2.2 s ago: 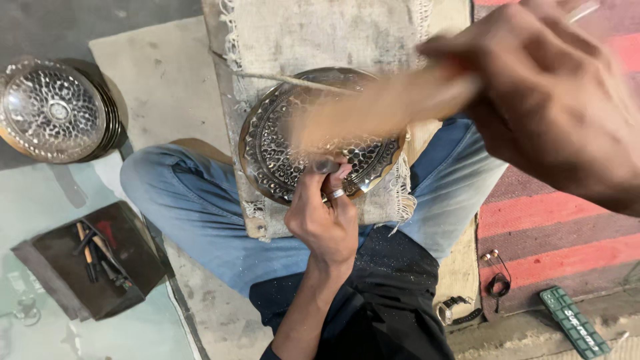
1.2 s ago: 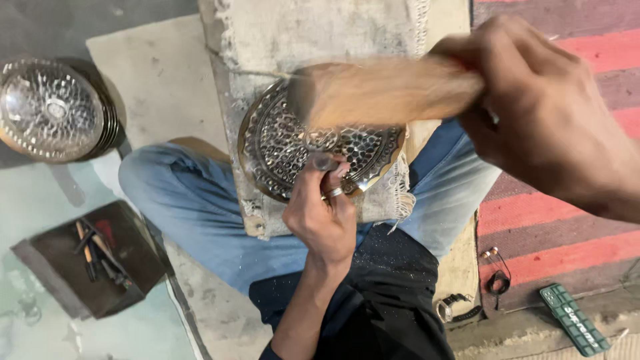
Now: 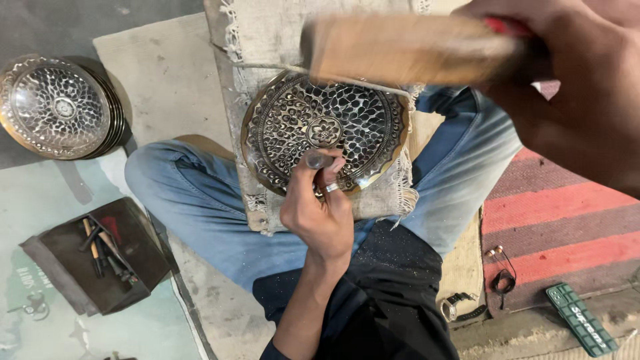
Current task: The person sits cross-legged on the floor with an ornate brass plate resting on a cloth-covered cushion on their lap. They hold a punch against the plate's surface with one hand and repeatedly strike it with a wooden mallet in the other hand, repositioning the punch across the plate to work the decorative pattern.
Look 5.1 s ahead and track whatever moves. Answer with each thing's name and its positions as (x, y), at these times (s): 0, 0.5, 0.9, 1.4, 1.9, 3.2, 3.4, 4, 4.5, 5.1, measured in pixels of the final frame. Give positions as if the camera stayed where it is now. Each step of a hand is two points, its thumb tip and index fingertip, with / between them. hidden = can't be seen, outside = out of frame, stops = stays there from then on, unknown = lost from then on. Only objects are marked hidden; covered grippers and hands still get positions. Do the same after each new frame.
wooden mallet with red tape: (425, 50) (396, 108) (568, 57) (409, 84) (397, 107) (399, 109) (421, 87) (450, 62) (401, 105) (540, 118)
metal punch: (318, 162) (320, 162) (310, 156) (320, 158) hidden hidden (324, 156) (319, 151) (324, 155) (337, 142)
left hand: (325, 164)/(326, 151) (328, 173)/(327, 153) (323, 157)/(320, 149) (324, 168)/(327, 144) (327, 165)/(329, 148) (323, 171)/(326, 149) (326, 173)/(330, 146) (319, 162)/(323, 140) (321, 168)/(326, 145) (335, 145)/(334, 128)
right hand: (480, 78)/(477, 11) (485, 89)/(441, 57) (514, 98)/(519, 28) (501, 52)/(470, 25) (477, 69)/(437, 34) (474, 80)/(457, 47) (475, 79)/(456, 42) (482, 71)/(497, 33) (495, 90)/(468, 48) (475, 149)/(486, 134)

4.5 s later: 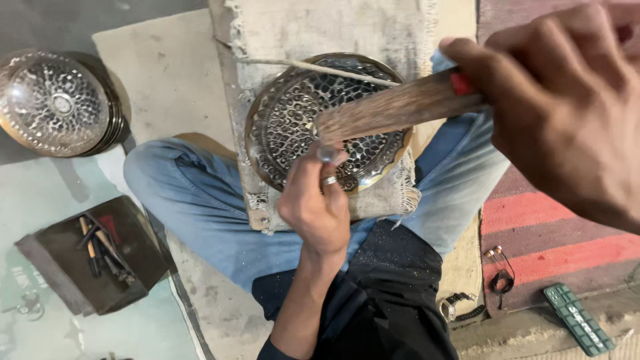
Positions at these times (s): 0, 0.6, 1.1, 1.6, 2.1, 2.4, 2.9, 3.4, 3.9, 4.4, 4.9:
wooden mallet with red tape: (405, 105) (540, 119) (488, 71) (447, 99) (437, 101) (495, 60) (449, 99) (460, 98) (549, 40) (474, 79) (608, 52)
metal punch: (326, 155) (339, 141) (336, 139) (335, 144) (337, 146) (338, 142) (337, 142) (340, 140) (326, 140) (340, 139) (169, 162)
left hand: (323, 168)/(328, 145) (337, 145)/(337, 127) (330, 156)/(336, 127) (329, 156)/(336, 128) (327, 157)/(336, 133) (330, 157)/(336, 128) (327, 160)/(337, 134) (325, 157)/(338, 136) (325, 142)/(330, 128) (321, 156)/(338, 130) (199, 147)/(181, 146)
right hand: (500, 91)/(474, 48) (475, 149)/(486, 135) (540, 85)/(559, 58) (537, 78)/(531, 61) (540, 85)/(530, 69) (519, 82)/(531, 59) (530, 84)/(530, 63) (535, 99)/(535, 88) (520, 85)/(550, 60) (553, 77)/(551, 59) (538, 82)/(564, 61)

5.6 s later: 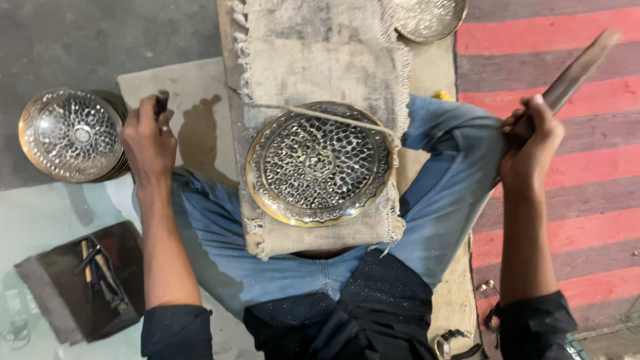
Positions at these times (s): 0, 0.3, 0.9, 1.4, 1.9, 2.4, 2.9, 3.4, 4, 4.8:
wooden mallet with red tape: (562, 88) (593, 106) (638, 94) (483, 78) (464, 43) (479, 61) (477, 103) (489, 116) (536, 90) (569, 198)
metal punch: (161, 105) (164, 104) (193, 113) (225, 123) (201, 140) (203, 146) outside (317, 15) (207, 16) (289, 202)
thin white rope: (325, 116) (325, 116) (325, 116) (325, 116) (316, 127) (320, 133) (313, 127) stops
left hand: (166, 93)/(157, 72) (173, 96)/(161, 72) (241, 91)/(232, 61) (249, 120)/(255, 91) (242, 134)/(244, 126) (252, 131)/(247, 129) outside/(356, 2) (366, 40)/(324, 49) outside/(252, 2) (323, 200)/(312, 197)
right hand: (546, 66)/(527, 75) (580, 78)/(556, 85) (557, 98)/(572, 94) (397, 122)/(413, 117) (389, 126)/(403, 117) (392, 138)/(409, 133) (385, 169)/(409, 153) (385, 172)/(411, 160) (406, 149)/(424, 142) (496, 176)/(511, 171)

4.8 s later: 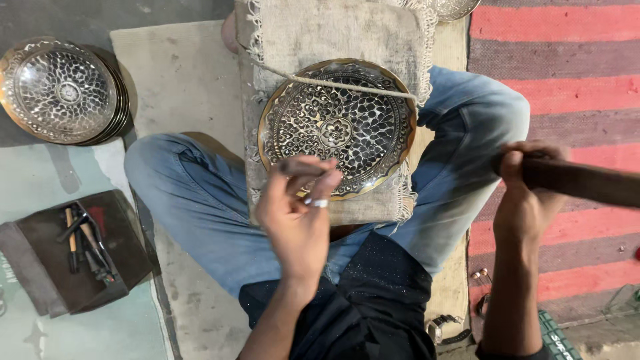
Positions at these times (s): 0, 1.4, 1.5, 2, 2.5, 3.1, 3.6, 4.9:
wooden mallet with red tape: (585, 182) (393, 103) (387, 96) (390, 111) (378, 107) (396, 75) (394, 111) (413, 113)
metal punch: (300, 169) (321, 170) (318, 169) (319, 169) (321, 170) (317, 171) (320, 175) (334, 170)
left hand: (337, 169)/(325, 164) (330, 168)/(314, 150) (331, 164)/(326, 156) (333, 168)/(322, 155) (331, 170)/(327, 162) (327, 168)/(325, 161) (331, 167)/(321, 160) (341, 181)/(343, 160)
right hand: (510, 159)/(526, 153) (507, 64)/(428, 25) (486, 58)/(431, 20) (477, 67)/(428, 36) (479, 81)/(431, 49) (471, 60)/(461, 34) (478, 86)/(454, 50) (484, 95)/(464, 48)

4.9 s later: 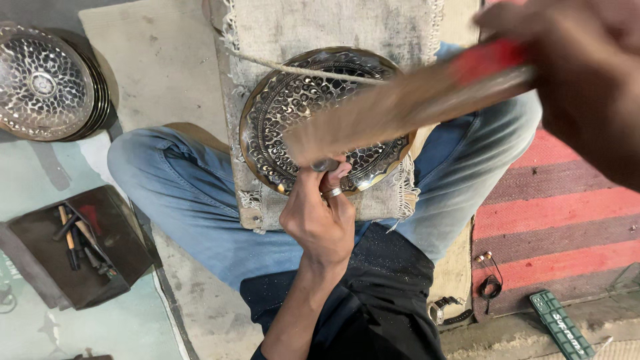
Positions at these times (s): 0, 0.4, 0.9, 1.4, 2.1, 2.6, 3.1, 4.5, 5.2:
wooden mallet with red tape: (410, 102) (415, 111) (406, 85) (410, 117) (419, 99) (596, 146) (494, 175) (456, 160) (453, 163)
metal punch: (324, 166) (324, 165) (324, 164) (322, 166) (320, 168) (391, 153) (390, 165) stops
left hand: (332, 177)/(332, 155) (332, 173)/(329, 155) (328, 180)/(331, 158) (332, 181)/(330, 157) (328, 182)/(330, 161) (344, 160)/(397, 144) (358, 159)/(395, 152) (355, 151)/(389, 148) (355, 153)/(388, 148)
right hand: (494, 80)/(473, 24) (511, 76)/(476, 45) (495, 72)/(477, 51) (511, 84)/(480, 53) (514, 70)/(494, 49) (510, 172)/(546, 139) (475, 182)/(513, 161) (472, 162)/(487, 146) (461, 165)/(475, 154)

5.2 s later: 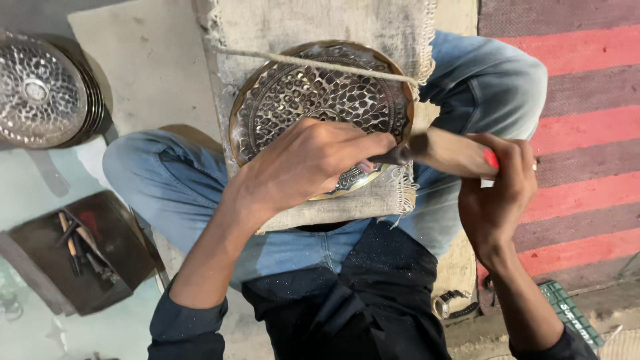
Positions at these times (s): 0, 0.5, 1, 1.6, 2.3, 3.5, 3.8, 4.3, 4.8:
wooden mallet with red tape: (457, 155) (461, 152) (503, 142) (507, 126) (465, 139) (469, 141) (568, 129) (579, 114) (507, 105)
metal punch: (388, 156) (387, 159) (386, 157) (386, 157) (386, 154) (389, 155) (388, 155) (379, 140) (372, 142)
left hand: (355, 147)/(389, 141) (358, 150)/(393, 144) (358, 150)/(390, 144) (360, 148)/(386, 145) (356, 146)/(385, 140) (354, 148)/(386, 138) (352, 144)/(387, 144) (350, 147)/(380, 133) (343, 149)/(368, 126)
right hand: (466, 156)/(480, 144) (462, 158)/(483, 144) (463, 157)/(491, 140) (509, 145)/(519, 124) (493, 138)/(504, 125) (479, 143)/(490, 130) (483, 143)/(496, 124) (494, 148)/(532, 107) (516, 113)/(574, 67)

